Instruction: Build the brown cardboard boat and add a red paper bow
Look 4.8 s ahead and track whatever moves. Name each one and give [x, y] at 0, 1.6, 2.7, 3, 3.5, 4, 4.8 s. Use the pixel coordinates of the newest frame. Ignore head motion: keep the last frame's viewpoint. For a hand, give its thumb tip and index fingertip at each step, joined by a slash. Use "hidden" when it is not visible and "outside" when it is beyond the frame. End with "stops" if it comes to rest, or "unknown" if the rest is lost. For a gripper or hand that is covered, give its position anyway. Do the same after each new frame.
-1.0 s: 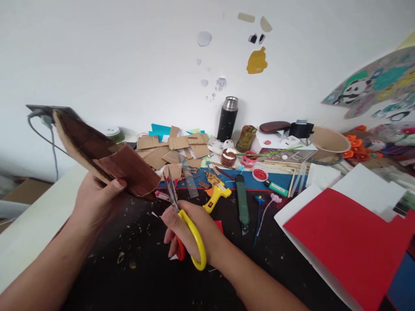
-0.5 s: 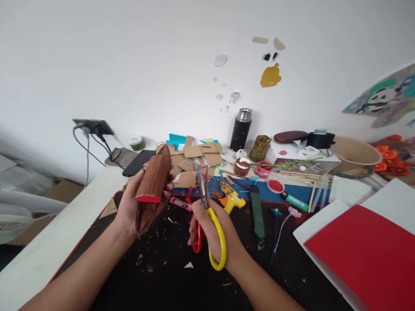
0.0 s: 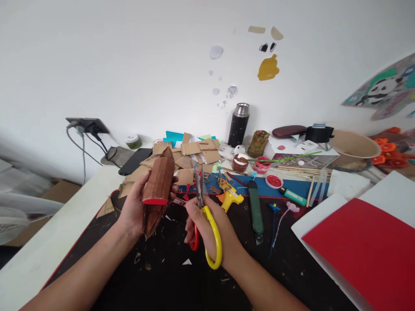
brown cardboard boat: [158, 186] [152, 173] [152, 176] [154, 177] [155, 177] [162, 176] [170, 184]
scissors with red and yellow handles: [203, 214] [202, 214] [203, 213] [203, 212] [203, 212] [201, 211] [210, 207]
left hand: [153, 172]/[171, 170] [180, 191]/[165, 176] [183, 195]/[173, 180] [183, 196]/[172, 179] [183, 197]/[173, 182] [179, 189]/[176, 181] [165, 173]/[181, 179]
right hand: [186, 199]/[186, 211] [183, 203]/[185, 208] [187, 200]/[185, 209] [186, 200]/[186, 210] [187, 201]/[186, 212] [190, 197]/[185, 211] [195, 195]/[197, 199]

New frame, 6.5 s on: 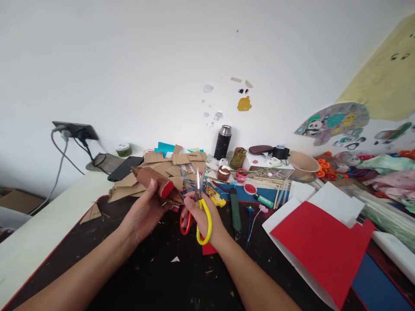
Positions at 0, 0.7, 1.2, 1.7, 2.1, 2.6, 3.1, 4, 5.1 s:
brown cardboard boat: [156, 184] [168, 184] [166, 181] [169, 186] [174, 191] [176, 194] [136, 175] [148, 188] [151, 186]
scissors with red and yellow handles: [198, 206] [212, 196] [216, 192] [216, 192] [220, 189] [220, 190] [219, 189] [196, 204] [194, 206]
left hand: [159, 176]/[169, 182] [162, 185]/[166, 175] [161, 183]/[160, 177] [163, 181]/[166, 177] [167, 184]/[170, 180] [169, 187]/[172, 183] [152, 178]/[143, 178] [162, 194]/[153, 165] [160, 194]/[155, 168]
right hand: [184, 196]/[186, 199] [198, 187]/[202, 189] [206, 181]/[207, 188] [206, 179]/[204, 183] [214, 176]/[205, 176] [217, 178]/[205, 178] [218, 173]/[206, 180] [180, 200]/[184, 208] [177, 204]/[184, 210]

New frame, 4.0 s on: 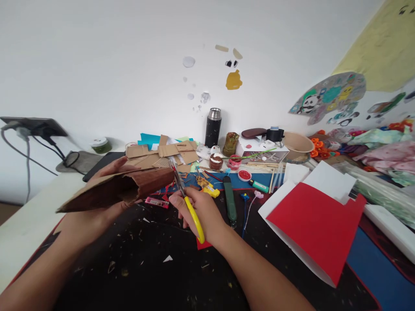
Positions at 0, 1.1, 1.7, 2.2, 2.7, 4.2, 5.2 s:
brown cardboard boat: [123, 188] [127, 186] [126, 186] [136, 182] [145, 187] [149, 189] [120, 177]
scissors with red and yellow handles: [185, 199] [184, 201] [185, 201] [196, 194] [192, 196] [192, 195] [197, 193]
left hand: [141, 194]/[128, 160] [141, 193]/[133, 164] [139, 193]/[133, 165] [137, 189]/[136, 181] [140, 194]/[142, 191] [143, 193]/[147, 188] [117, 182]/[124, 178]
right hand: [165, 198]/[172, 205] [163, 201]/[173, 207] [163, 202]/[176, 209] [176, 184]/[182, 195] [175, 185]/[185, 204] [179, 181]/[185, 201] [188, 176]/[181, 190]

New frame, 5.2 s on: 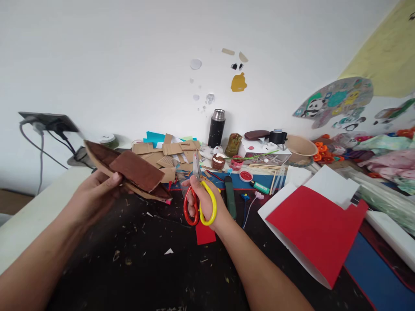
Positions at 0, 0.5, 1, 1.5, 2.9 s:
brown cardboard boat: [128, 171] [144, 181] [143, 187] stops
scissors with red and yellow handles: [198, 190] [198, 189] [192, 194] [175, 212] [166, 223]
left hand: [124, 176]/[130, 173] [147, 189]/[145, 178] [118, 182]/[107, 164] [153, 179]/[165, 173] [145, 192]/[143, 197]
right hand: [191, 173]/[183, 187] [189, 173]/[181, 185] [184, 180]/[174, 193] [173, 212]/[151, 210] [164, 224]/[142, 229]

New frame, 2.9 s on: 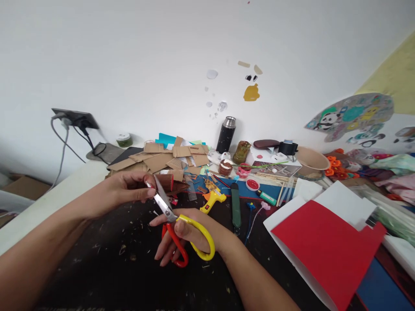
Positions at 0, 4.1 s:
scissors with red and yellow handles: [174, 223] [203, 193]
left hand: [157, 190]/[154, 196] outside
right hand: [174, 223]/[150, 227] [205, 171]/[181, 185]

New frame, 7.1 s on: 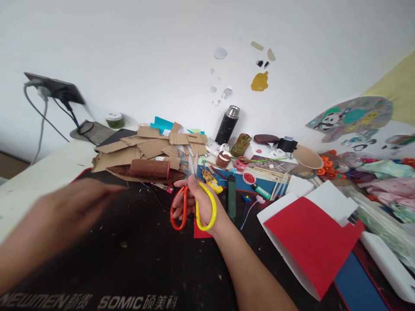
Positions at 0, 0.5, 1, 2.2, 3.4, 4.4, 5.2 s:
brown cardboard boat: [147, 172] [147, 172] [146, 171] [190, 160] [194, 185] [188, 189] [185, 185]
scissors with red and yellow handles: [193, 190] [193, 191] [156, 231] [135, 243] stops
left hand: [118, 207]/[134, 204] [128, 191]/[131, 187] [130, 172]/[139, 151] [181, 158]/[183, 148] [191, 171]/[200, 152] [185, 174]/[199, 153] [175, 169]/[194, 148]
right hand: [189, 171]/[172, 184] [187, 174]/[173, 186] [144, 245]/[144, 228] [224, 161]/[204, 166] unknown

